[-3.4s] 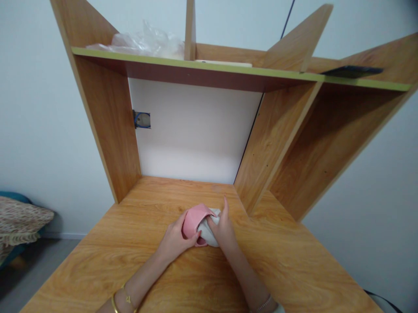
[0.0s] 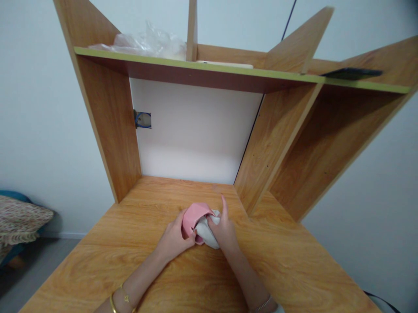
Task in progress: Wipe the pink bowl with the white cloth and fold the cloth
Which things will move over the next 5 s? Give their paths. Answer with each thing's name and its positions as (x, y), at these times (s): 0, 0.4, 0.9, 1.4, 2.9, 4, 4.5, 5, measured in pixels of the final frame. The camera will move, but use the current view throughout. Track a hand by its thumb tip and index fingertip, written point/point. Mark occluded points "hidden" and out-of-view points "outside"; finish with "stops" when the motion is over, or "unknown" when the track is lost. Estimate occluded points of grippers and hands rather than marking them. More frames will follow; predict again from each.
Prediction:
pink faceted bowl: (197, 222) (199, 222) (202, 215) (200, 215) (200, 213) (195, 225) (203, 213) (201, 215)
left hand: (194, 232)/(191, 209) (195, 231)/(189, 206) (202, 237)/(195, 218) (199, 233)/(191, 224) (200, 231)/(193, 213) (195, 230)/(189, 208) (200, 230)/(190, 208) (201, 231)/(193, 216)

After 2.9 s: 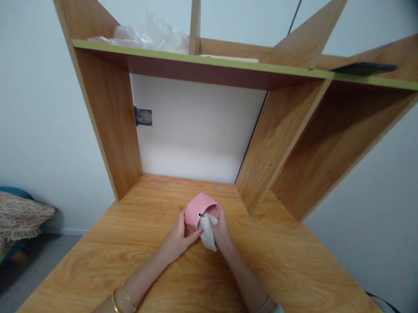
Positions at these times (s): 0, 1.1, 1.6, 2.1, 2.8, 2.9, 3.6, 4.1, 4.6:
pink faceted bowl: (201, 212) (196, 224) (204, 212) (202, 214) (200, 215) (199, 215) (201, 215) (195, 214) (178, 197)
left hand: (201, 230)/(194, 212) (196, 229)/(190, 206) (201, 229)/(191, 207) (202, 230)/(194, 215) (200, 230)/(193, 216) (199, 228)/(191, 214) (201, 232)/(193, 214) (194, 224)/(188, 215) (170, 202)/(173, 209)
right hand: (206, 216)/(215, 202) (209, 219)/(213, 202) (212, 215)/(217, 201) (206, 217)/(218, 201) (211, 215)/(224, 199) (209, 215)/(222, 200) (208, 214)/(227, 197) (208, 215)/(219, 198) (205, 218)/(211, 204)

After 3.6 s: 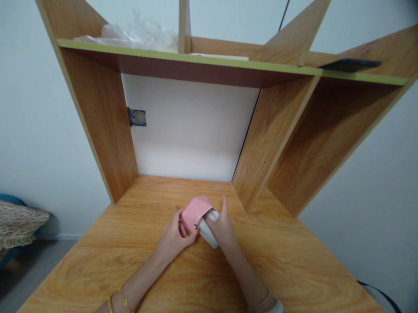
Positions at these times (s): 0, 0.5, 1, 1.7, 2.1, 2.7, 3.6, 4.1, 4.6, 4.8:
pink faceted bowl: (197, 215) (191, 214) (174, 197) (194, 209) (206, 206) (233, 204) stops
white cloth: (208, 230) (204, 227) (198, 230) (193, 239) (193, 239) (193, 239) (193, 239) (192, 236) (186, 236) (184, 236)
left hand: (198, 231)/(189, 213) (191, 223)/(184, 215) (166, 203)/(169, 209) (191, 218)/(184, 213) (191, 219)/(188, 207) (188, 218)/(192, 215) (177, 220)/(179, 217) (182, 223)/(179, 225) (173, 225)/(172, 225) (167, 226)/(168, 219)
right hand: (205, 213)/(224, 196) (205, 214)/(215, 197) (203, 217)/(208, 203) (204, 215)/(208, 200) (217, 212)/(216, 200) (240, 208)/(245, 199) stops

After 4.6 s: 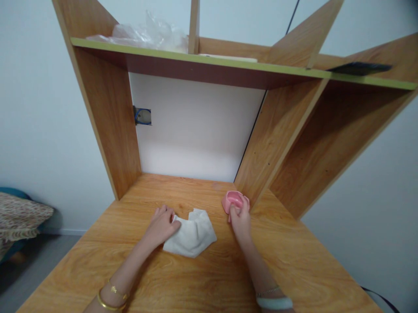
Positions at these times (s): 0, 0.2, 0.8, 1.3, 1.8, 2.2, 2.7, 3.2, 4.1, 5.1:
white cloth: (191, 234) (189, 234) (183, 239) (201, 221) (232, 228) (224, 232) (203, 232) (206, 234) (199, 228) (186, 226)
left hand: (176, 223)/(175, 223) (170, 224)/(171, 217) (176, 225)/(174, 230) (188, 215)/(195, 213) (191, 237)/(200, 232) (183, 234)/(193, 233) (170, 218)/(173, 216) (172, 213)/(172, 213) (184, 234)/(197, 230) (171, 219)/(172, 221)

